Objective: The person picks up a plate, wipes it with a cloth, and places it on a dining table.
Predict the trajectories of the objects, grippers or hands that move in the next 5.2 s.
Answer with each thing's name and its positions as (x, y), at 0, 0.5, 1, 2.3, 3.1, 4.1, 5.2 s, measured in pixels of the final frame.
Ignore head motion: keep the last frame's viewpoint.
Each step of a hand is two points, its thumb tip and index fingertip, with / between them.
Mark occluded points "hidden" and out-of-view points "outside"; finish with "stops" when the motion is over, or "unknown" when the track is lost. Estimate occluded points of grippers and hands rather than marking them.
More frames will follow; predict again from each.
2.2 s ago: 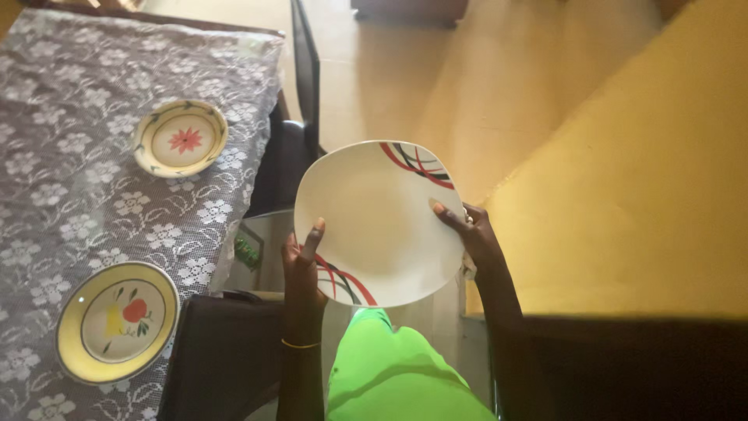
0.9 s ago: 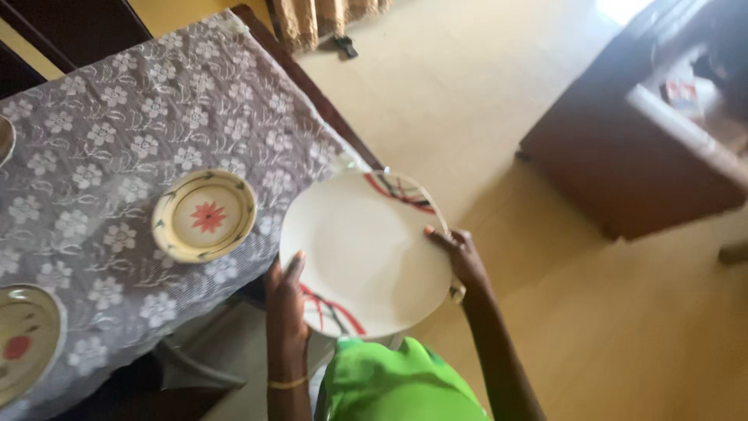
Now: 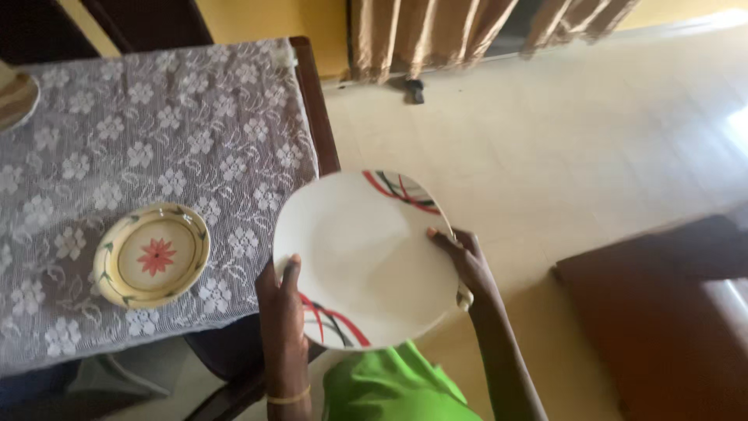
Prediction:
white plate with red and black arcs: (365, 260) (369, 152) (335, 122) (269, 153) (272, 156) (239, 148) (239, 148)
crumpled beige cloth: (464, 297) (452, 148) (406, 91) hidden hidden (283, 135) (346, 228)
left hand: (296, 257)/(301, 252) (318, 155)/(318, 155) (295, 137)/(303, 155) (261, 173)/(253, 181) (264, 171)/(247, 183) (257, 168)/(251, 163) (400, 315)/(359, 297)
right hand: (434, 231)/(428, 239) (414, 106)/(408, 113) (362, 67)/(357, 74) (264, 118)/(266, 113) (269, 125)/(272, 112) (259, 117)/(260, 133) (314, 222)/(315, 242)

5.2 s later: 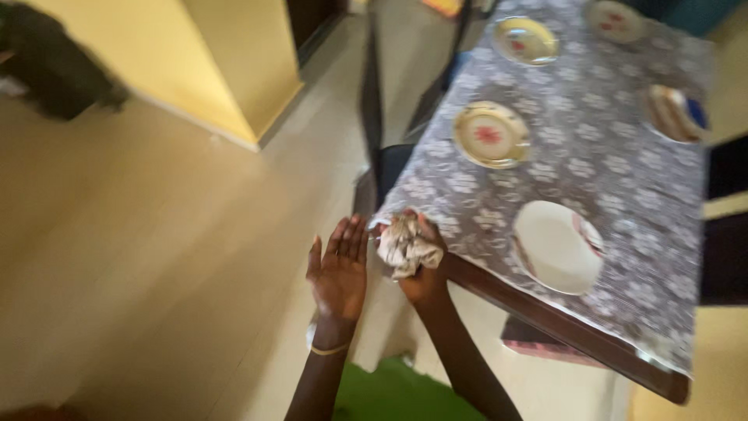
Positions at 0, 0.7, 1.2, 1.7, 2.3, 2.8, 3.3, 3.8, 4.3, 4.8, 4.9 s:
crumpled beige cloth: (408, 244) (196, 135) (232, 40) outside outside outside outside outside outside outside outside
left hand: (313, 239)/(346, 219) (92, 124)/(123, 105) (150, 18)/(178, 7) outside outside outside outside outside outside outside outside
right hand: (426, 218)/(409, 211) (197, 113)/(196, 100) (237, 19)/(235, 10) outside outside outside outside outside outside outside outside

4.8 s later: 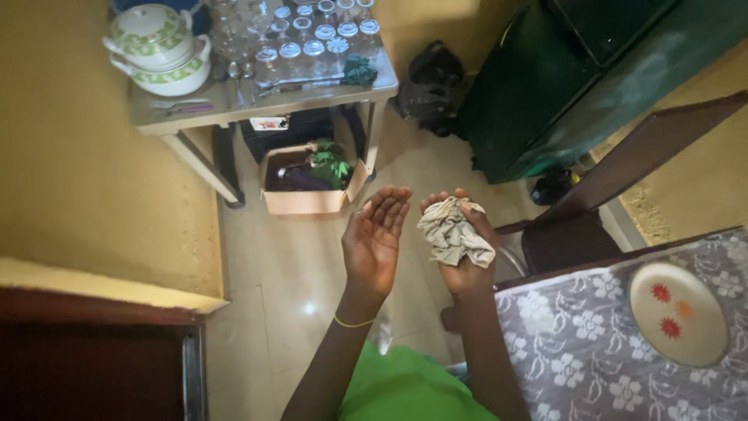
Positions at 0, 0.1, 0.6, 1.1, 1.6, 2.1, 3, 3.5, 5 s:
crumpled beige cloth: (455, 232) (464, 207) (448, 76) outside outside outside outside outside outside
left hand: (366, 207)/(389, 191) (378, 182)/(398, 165) (385, 52)/(405, 39) outside outside outside outside (253, 1)/(255, 22) outside/(245, 4)
right hand: (470, 209)/(461, 195) (479, 183)/(470, 170) (456, 53)/(450, 47) outside outside outside outside outside outside

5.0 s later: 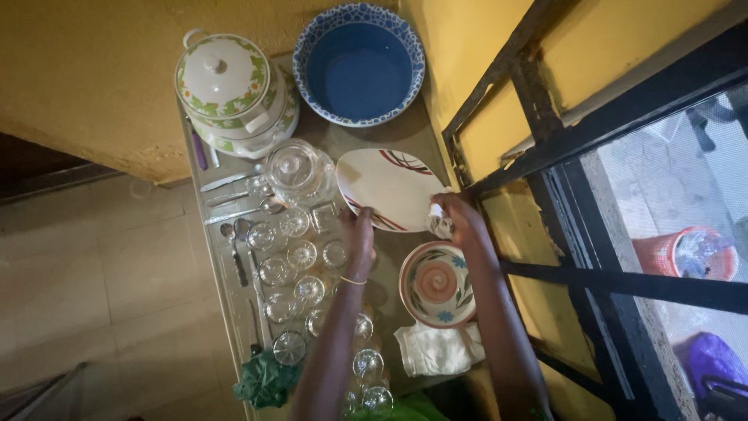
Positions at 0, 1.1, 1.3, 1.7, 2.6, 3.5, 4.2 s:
white plate with red and black arcs: (392, 191) (342, 255) (322, 288) (304, 337) (237, 350) (297, 314) (375, 282)
crumpled beige cloth: (441, 219) (432, 287) (415, 312) (294, 388) (193, 363) (275, 378) (388, 312)
left hand: (369, 209)/(366, 198) (300, 312)/(292, 277) (247, 326)/(271, 296) (219, 384)/(250, 348) (155, 410)/(188, 358) (211, 354)/(256, 322) (294, 322)/(324, 291)
right hand: (432, 194)/(435, 198) (416, 287)/(419, 272) (397, 311)/(407, 275) (271, 408)/(279, 341) (197, 382)/(175, 340) (276, 397)/(257, 370) (376, 321)/(368, 308)

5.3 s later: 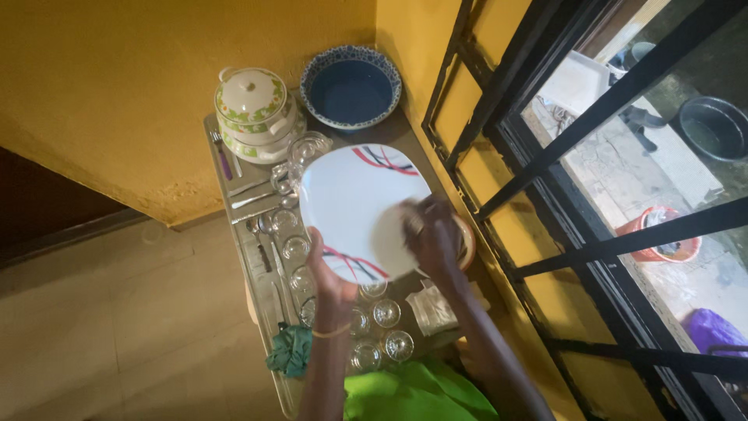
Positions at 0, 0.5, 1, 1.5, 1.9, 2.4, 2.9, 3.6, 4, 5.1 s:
white plate with red and black arcs: (366, 214) (387, 222) (395, 245) (350, 222) (357, 218) (406, 260) (389, 251) (392, 246) (384, 226) (349, 239)
crumpled beige cloth: (410, 221) (387, 209) (351, 218) (389, 249) (373, 262) (359, 203) (405, 189) (372, 192) (333, 259) (395, 246)
left hand: (313, 231)/(335, 217) (332, 234)/(355, 222) (369, 268)/(360, 232) (306, 236)/(324, 221) (290, 241)/(320, 227) (346, 266)/(352, 259) (353, 272)/(353, 254) (339, 255)/(348, 252) (317, 241)/(337, 234) (293, 257)/(313, 239)
right hand: (405, 220)/(405, 202) (381, 207)/(386, 189) (348, 233)/(340, 208) (386, 242)/(388, 227) (359, 266)/(359, 254) (356, 209)/(353, 195) (401, 185)/(403, 173) (358, 196)/(360, 183) (323, 255)/(326, 242) (377, 254)/(382, 236)

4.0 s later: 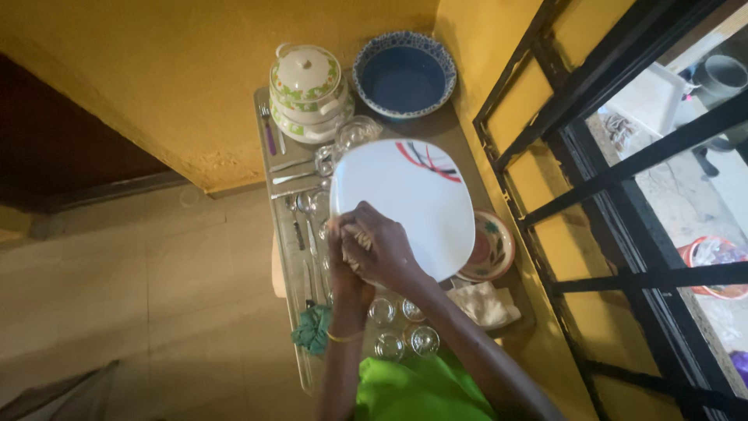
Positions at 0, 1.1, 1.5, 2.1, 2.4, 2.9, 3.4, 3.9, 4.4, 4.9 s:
white plate with red and black arcs: (402, 213) (367, 225) (375, 215) (331, 221) (237, 273) (49, 392) outside outside outside outside
crumpled beige cloth: (354, 242) (415, 233) (364, 261) (404, 249) (291, 286) (58, 362) outside outside outside outside
left hand: (335, 225)/(354, 219) (312, 240)/(331, 223) (330, 219)/(346, 211) (259, 264)/(279, 244) (180, 334)/(198, 297) outside/(34, 398) outside outside outside outside
right hand: (344, 238)/(347, 225) (396, 240)/(402, 222) (357, 286)/(348, 241) (392, 211)/(383, 199) (287, 232)/(297, 215) (48, 352)/(37, 335) outside outside outside outside

